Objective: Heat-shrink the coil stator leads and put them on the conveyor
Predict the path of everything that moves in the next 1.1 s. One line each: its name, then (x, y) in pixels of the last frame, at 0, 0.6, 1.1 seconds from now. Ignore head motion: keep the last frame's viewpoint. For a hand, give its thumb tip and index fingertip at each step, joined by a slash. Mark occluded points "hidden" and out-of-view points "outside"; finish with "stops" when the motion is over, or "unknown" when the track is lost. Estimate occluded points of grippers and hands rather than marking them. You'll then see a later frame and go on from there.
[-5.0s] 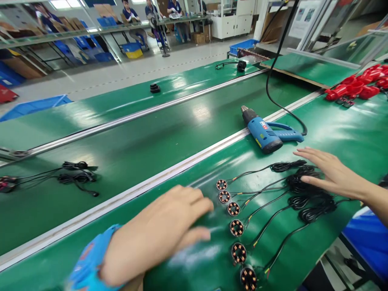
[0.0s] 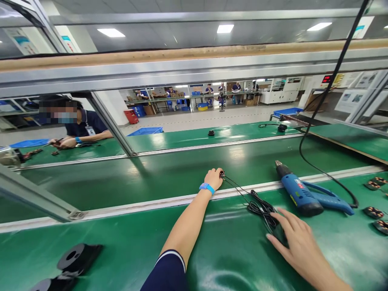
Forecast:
pair of coil stators with black cables: (250, 200) (251, 203) (318, 254)
right hand: (274, 232)/(272, 216) (266, 231)/(270, 219) (365, 290)/(371, 282)

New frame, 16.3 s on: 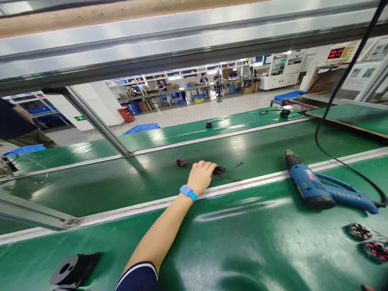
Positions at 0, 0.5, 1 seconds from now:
coil stator with bundled black cable: (213, 169) (253, 195) (256, 196)
left hand: (209, 172)/(216, 167) (214, 175)/(221, 161) (218, 180)/(224, 169)

